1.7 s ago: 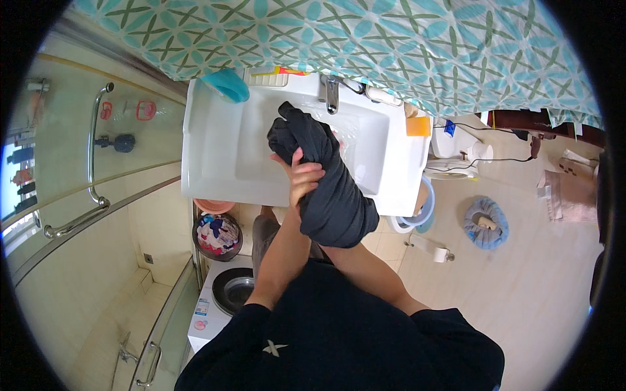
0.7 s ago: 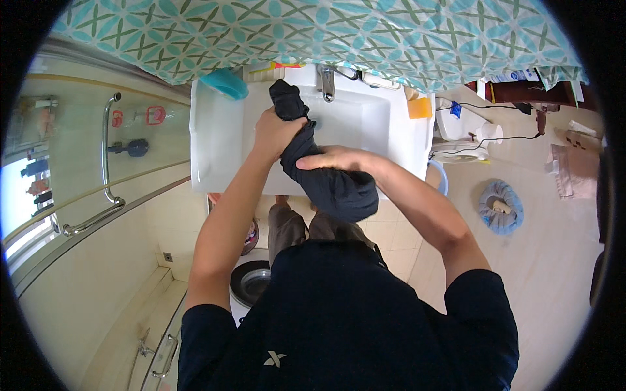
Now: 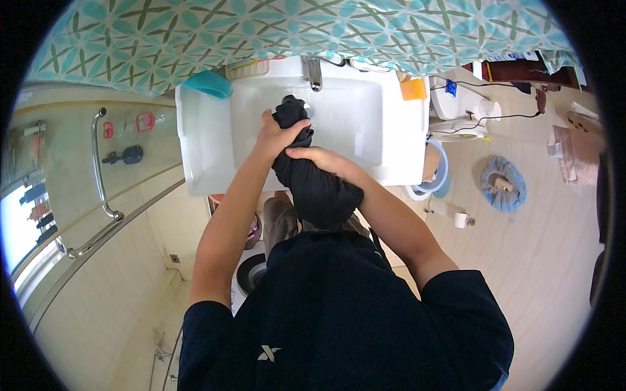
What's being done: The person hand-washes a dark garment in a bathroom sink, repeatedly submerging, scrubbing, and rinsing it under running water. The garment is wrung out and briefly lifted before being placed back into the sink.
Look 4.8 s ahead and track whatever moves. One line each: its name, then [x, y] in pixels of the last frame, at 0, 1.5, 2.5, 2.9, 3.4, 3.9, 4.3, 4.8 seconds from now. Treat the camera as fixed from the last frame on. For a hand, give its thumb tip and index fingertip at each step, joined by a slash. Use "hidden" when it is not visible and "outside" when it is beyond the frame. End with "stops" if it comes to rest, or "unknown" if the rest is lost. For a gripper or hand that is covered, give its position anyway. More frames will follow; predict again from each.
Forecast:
black garment: [311, 171] [345, 181] [299, 190] [293, 188] [298, 182] [421, 169] [404, 150] [426, 165]
left hand: [306, 122]/[267, 113] [324, 113]/[319, 112] [315, 121]/[301, 124] [311, 117]/[297, 119] [319, 111]/[302, 109] [283, 151]/[284, 153] [239, 206]/[229, 201] [245, 203]/[233, 197]
right hand: [288, 150]/[281, 164] [331, 158]/[319, 167] [285, 152]/[275, 149] [278, 151]/[274, 142] [288, 145]/[283, 139] [399, 139]/[414, 118] [384, 148]/[408, 118] [400, 149]/[413, 133]

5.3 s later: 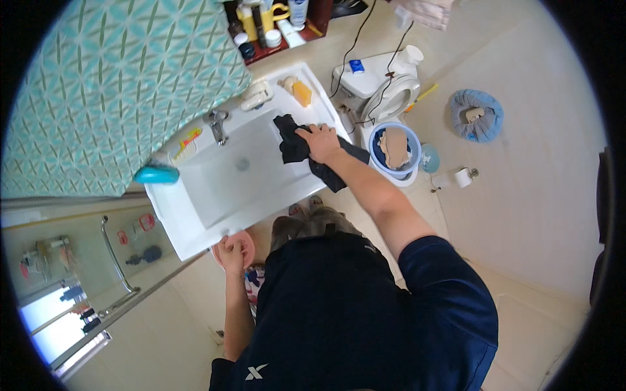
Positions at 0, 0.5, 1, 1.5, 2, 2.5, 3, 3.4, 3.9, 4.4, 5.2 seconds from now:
black garment: [315, 153] [324, 164] stops
beige towel with striped edge: [426, 13] [426, 13] [426, 13] outside outside outside outside outside outside outside outside
left hand: [236, 240]/[227, 235] [243, 241]/[236, 238] [296, 182]/[279, 168] outside unknown
right hand: [314, 150]/[300, 133] [320, 168]/[309, 137] [384, 76]/[387, 72] [489, 23]/[473, 15] unknown

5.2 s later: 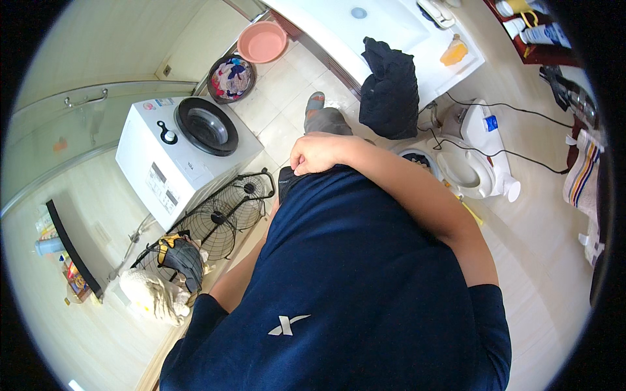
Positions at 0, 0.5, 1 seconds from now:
left hand: [281, 198]/[292, 197] [294, 171]/[287, 157] [244, 150]/[273, 150]
right hand: [300, 175]/[300, 168] [331, 162]/[331, 156] [270, 176]/[268, 175]

